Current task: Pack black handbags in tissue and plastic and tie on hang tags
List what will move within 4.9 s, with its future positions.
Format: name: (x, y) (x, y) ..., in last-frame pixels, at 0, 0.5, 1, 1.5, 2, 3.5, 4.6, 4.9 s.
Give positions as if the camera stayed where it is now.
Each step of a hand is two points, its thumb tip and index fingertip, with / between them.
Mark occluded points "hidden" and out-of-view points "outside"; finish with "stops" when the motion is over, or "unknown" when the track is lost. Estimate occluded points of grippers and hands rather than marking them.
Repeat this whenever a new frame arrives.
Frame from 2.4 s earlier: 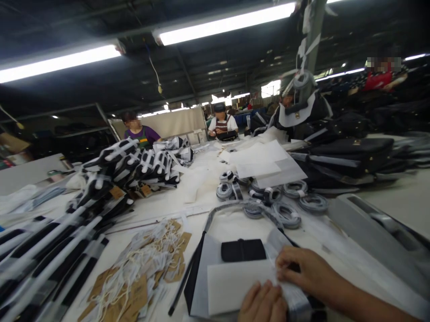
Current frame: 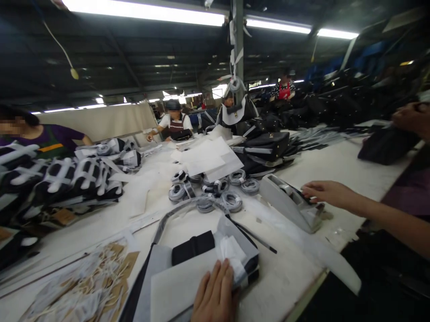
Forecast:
white folded foam sheet: (191, 282) (192, 281) (191, 280) (190, 286) (194, 282) (200, 276) (196, 280) (197, 278)
left hand: (231, 286)/(231, 268) (232, 287)/(231, 269) (229, 284)/(230, 268) (232, 286)/(231, 268) (233, 284)/(232, 270) (226, 272)/(232, 273) (230, 280)/(232, 270) (236, 285)/(233, 270)
right hand: (303, 184)/(305, 189) (297, 179)/(301, 189) (339, 213)/(331, 216) (328, 240)/(323, 240) (231, 257)/(235, 256) (222, 247)/(218, 230) (220, 252)/(213, 238) (210, 237)/(213, 234)

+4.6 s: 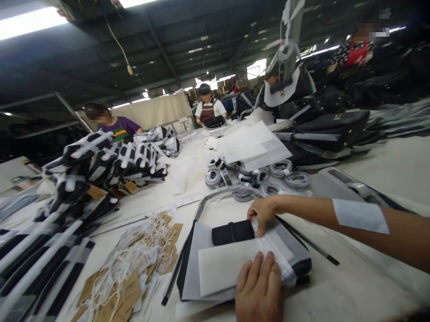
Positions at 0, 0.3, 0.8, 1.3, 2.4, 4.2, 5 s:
black handbag wrapped in tissue: (239, 256) (240, 255) (237, 258) (238, 256) (225, 246) (221, 242) (223, 237)
white folded foam sheet: (239, 265) (239, 263) (234, 264) (240, 259) (228, 238) (220, 234) (219, 231)
translucent wrapping strip: (277, 258) (278, 258) (281, 265) (275, 260) (257, 233) (249, 225) (249, 223)
left hand: (278, 276)/(278, 267) (286, 284)/(279, 267) (284, 287)/(281, 268) (216, 299)/(226, 275) (220, 295)/(212, 268) (200, 283)/(203, 264) (200, 280)/(201, 263)
right hand: (261, 244)/(251, 228) (248, 226)/(251, 224) (267, 244)/(254, 236) (285, 278)/(265, 261) outside/(257, 321) (305, 272)/(292, 259) (264, 285)/(251, 251)

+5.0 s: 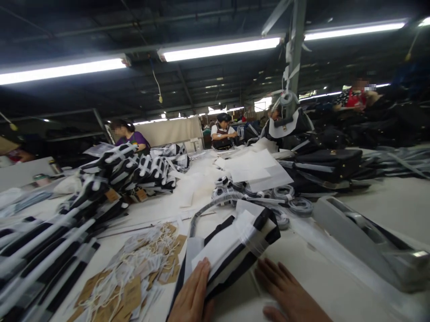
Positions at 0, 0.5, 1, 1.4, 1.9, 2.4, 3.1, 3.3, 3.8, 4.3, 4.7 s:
black handbag wrapped in tissue: (227, 248) (224, 242) (225, 236) (220, 211) (263, 242) (255, 264) (254, 265) (255, 267) (260, 256) (263, 261) (263, 259)
white folded foam sheet: (224, 241) (219, 238) (220, 231) (234, 233) (256, 237) (256, 268) (257, 266) (260, 269) (270, 254) (269, 262) (267, 259)
translucent wrapping strip: (252, 237) (246, 230) (245, 223) (234, 191) (289, 231) hidden hidden hidden (287, 246) (290, 247) (285, 242)
translucent wrapping strip: hidden hidden hidden hidden hidden (241, 235) (224, 245) (224, 246) (237, 276) (265, 311) (253, 283)
left hand: (202, 290)/(206, 268) (198, 286)/(201, 264) (196, 279)/(202, 254) (196, 248)/(194, 225) (234, 290)/(238, 267) (246, 312)/(254, 289) (259, 300)/(263, 282) (262, 308)/(266, 289) (262, 309)/(265, 296) (256, 315)/(252, 297) (255, 319)/(261, 292)
right hand: (265, 310)/(253, 271) (239, 282)/(229, 251) (239, 299)/(227, 263) (232, 278)/(225, 254) (250, 319)/(235, 307) (240, 241)/(234, 236) (214, 234)/(218, 235) (210, 230)/(214, 233) (243, 285)/(232, 289) (274, 310)/(256, 310) (269, 295)/(262, 297)

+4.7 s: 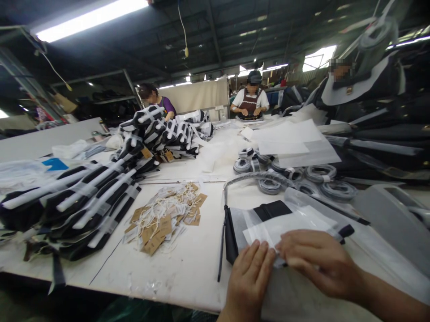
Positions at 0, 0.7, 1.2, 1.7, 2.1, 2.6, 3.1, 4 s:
white folded foam sheet: (288, 229) (282, 235) (286, 230) (296, 227) (288, 227) stops
translucent wrapping strip: (314, 219) (316, 222) (317, 224) (323, 223) (319, 221) (320, 224) stops
translucent wrapping strip: (267, 243) (263, 242) (276, 275) (273, 263) (276, 270) (284, 289) (293, 304) (290, 315)
left hand: (264, 268)/(274, 252) (263, 265)/(271, 250) (258, 265)/(271, 250) (258, 266)/(270, 250) (257, 265)/(271, 250) (256, 266)/(268, 247) (275, 284)/(270, 249) (262, 266)/(272, 252)
right hand: (284, 257)/(275, 256) (244, 218)/(241, 223) (311, 290)/(296, 276) (250, 230)/(242, 219) (290, 263)/(276, 245) (299, 280)/(276, 263) (281, 262)/(273, 256) outside

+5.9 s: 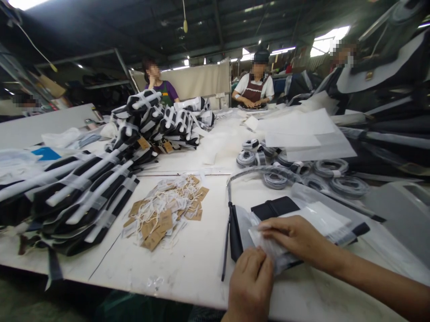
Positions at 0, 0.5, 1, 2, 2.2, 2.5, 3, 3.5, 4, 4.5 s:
black handbag wrapped in tissue: (290, 226) (286, 224) (290, 229) (278, 230) (281, 229) (285, 230) (288, 233) (291, 231) (279, 232) (282, 231)
white folded foam sheet: (301, 224) (298, 221) (301, 227) (289, 230) (292, 230) (296, 230) (302, 234) (300, 231) (289, 236) (290, 234)
translucent wrapping strip: (331, 222) (322, 219) (331, 222) (327, 222) (332, 222) (337, 223) (343, 226) (334, 220) (331, 236) (331, 233)
translucent wrapping strip: (270, 246) (267, 244) (272, 245) (261, 236) (264, 236) (267, 236) (271, 237) (267, 241) (268, 247) (270, 247)
left hand: (265, 264)/(273, 260) (263, 266)/(272, 256) (284, 280)/(276, 252) (266, 267)/(271, 251) (267, 267)/(279, 251) (268, 269)/(282, 254) (272, 269)/(289, 256) (276, 276)/(277, 251) (276, 278)/(275, 253) (273, 276)/(274, 255)
right hand: (264, 232)/(258, 235) (261, 229)/(264, 233) (258, 221)/(257, 214) unknown

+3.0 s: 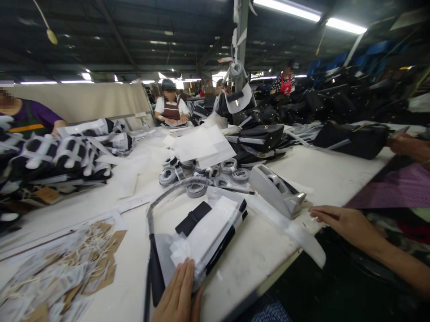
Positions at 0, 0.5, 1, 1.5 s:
white folded foam sheet: (208, 233) (205, 232) (200, 242) (202, 238)
translucent wrapping strip: (230, 210) (221, 210) (221, 224) (221, 221)
translucent wrapping strip: (185, 253) (181, 260) (187, 264) (190, 262)
right hand: (315, 212)/(308, 214) (225, 254)/(230, 262) (184, 250)/(185, 254) (182, 249)/(181, 249)

